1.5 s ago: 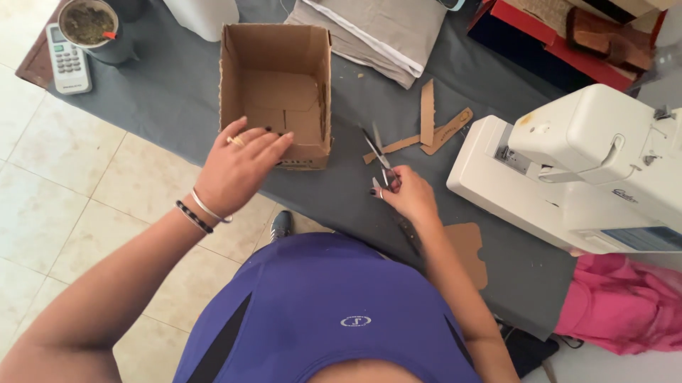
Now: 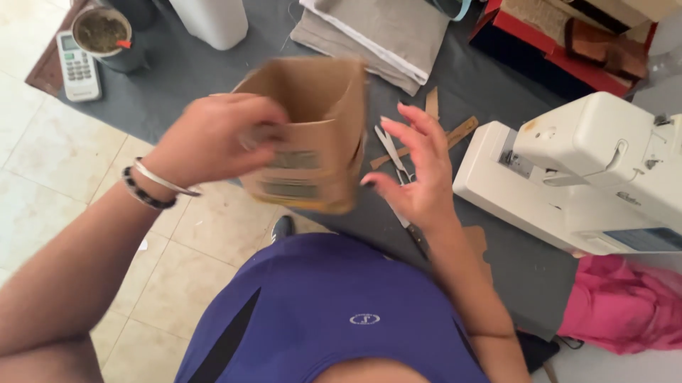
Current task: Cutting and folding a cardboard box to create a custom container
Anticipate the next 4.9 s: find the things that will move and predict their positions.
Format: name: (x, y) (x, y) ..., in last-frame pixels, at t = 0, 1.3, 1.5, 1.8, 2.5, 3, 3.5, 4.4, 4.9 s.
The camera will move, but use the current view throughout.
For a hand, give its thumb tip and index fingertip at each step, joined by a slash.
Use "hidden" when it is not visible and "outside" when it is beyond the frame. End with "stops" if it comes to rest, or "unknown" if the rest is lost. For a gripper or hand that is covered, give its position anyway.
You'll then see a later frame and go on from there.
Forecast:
open brown cardboard box: (304, 133) (310, 108) (299, 94) (294, 96) (300, 100) (323, 108) (287, 103) (310, 148) (309, 143)
left hand: (272, 150)/(281, 125) (266, 132)/(265, 127) (262, 137)/(260, 145) (250, 149)/(255, 129) (317, 184)/(311, 179) (267, 158)/(271, 159) (275, 177)/(269, 147) (262, 150)/(257, 155) (266, 167)/(254, 139)
right hand: (360, 179)/(388, 121) (395, 100)/(377, 86) (364, 126)/(355, 114) (357, 156)/(353, 123) (332, 164)/(344, 156) (311, 202)/(309, 172) (360, 140)/(346, 122) (368, 131)/(366, 129) (358, 166)/(359, 117)

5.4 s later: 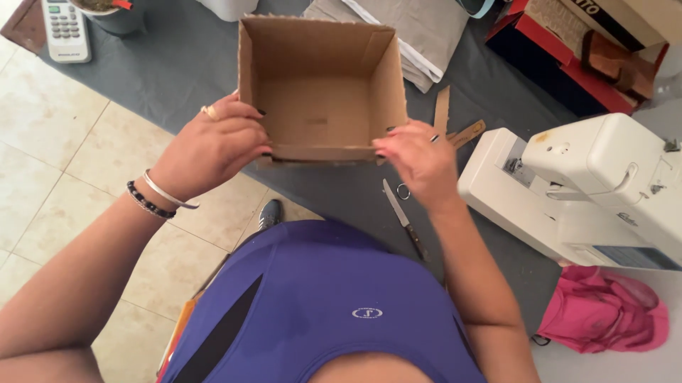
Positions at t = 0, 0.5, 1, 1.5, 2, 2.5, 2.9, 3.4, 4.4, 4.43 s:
open brown cardboard box: (320, 93) (318, 94) (316, 93) (316, 93) (316, 92) (316, 92) (315, 92) (323, 95) (296, 60) (295, 60)
left hand: (268, 150)/(264, 144) (266, 141)/(259, 140) (279, 143)/(260, 140) (265, 137)/(257, 138) (263, 143)/(260, 142) (263, 140)/(257, 135) (238, 138)/(250, 146) (269, 122)/(267, 131) (220, 79)/(229, 80) (221, 78)/(230, 78)
right hand: (379, 151)/(375, 143) (367, 151)/(364, 147) (356, 151)/(362, 149) (366, 151)/(362, 147) (368, 150)/(363, 148) (368, 151)/(367, 149) (372, 150)/(365, 159) (372, 168)/(373, 144) (346, 147)/(357, 135) (346, 148)/(356, 135)

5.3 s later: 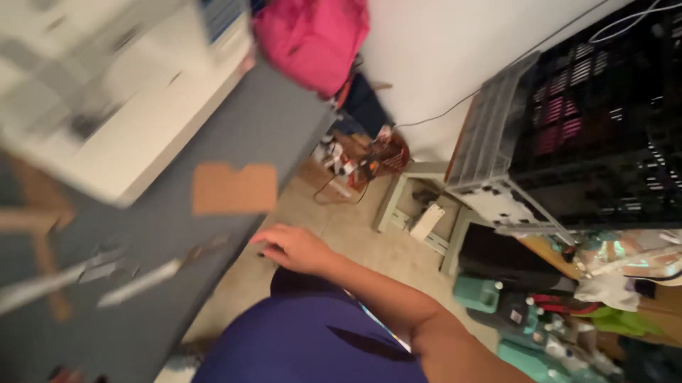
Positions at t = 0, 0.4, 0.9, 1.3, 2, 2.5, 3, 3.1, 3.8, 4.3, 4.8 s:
flat notched cardboard piece: (234, 189) (189, 236) (214, 227) (211, 207) (220, 181) (220, 188) (241, 165) (244, 163) (286, 134) stops
right hand: (265, 246)/(255, 235) (321, 248)/(318, 238) (337, 295)/(333, 288) (333, 290)/(328, 283) (346, 234)/(339, 233) (351, 234)/(341, 232) (348, 216)/(342, 213) (347, 215)/(341, 211) (341, 200)/(337, 200) (322, 134)/(307, 139) (210, 169)/(185, 150)

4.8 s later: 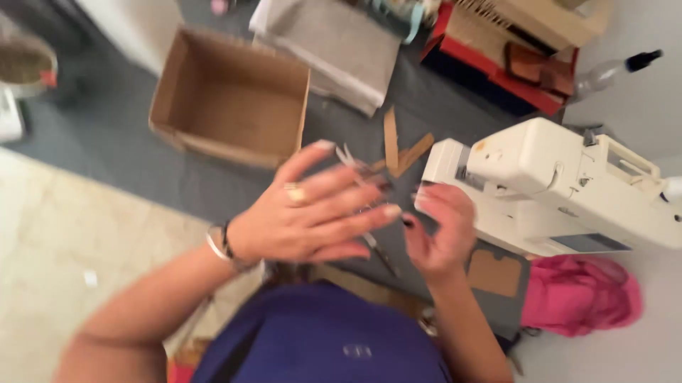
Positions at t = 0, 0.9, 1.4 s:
left hand: (365, 259)/(387, 210) (204, 230)/(177, 218) (320, 335)/(326, 325)
right hand: (408, 223)/(414, 202) (624, 341)/(650, 354) (458, 349)/(454, 342)

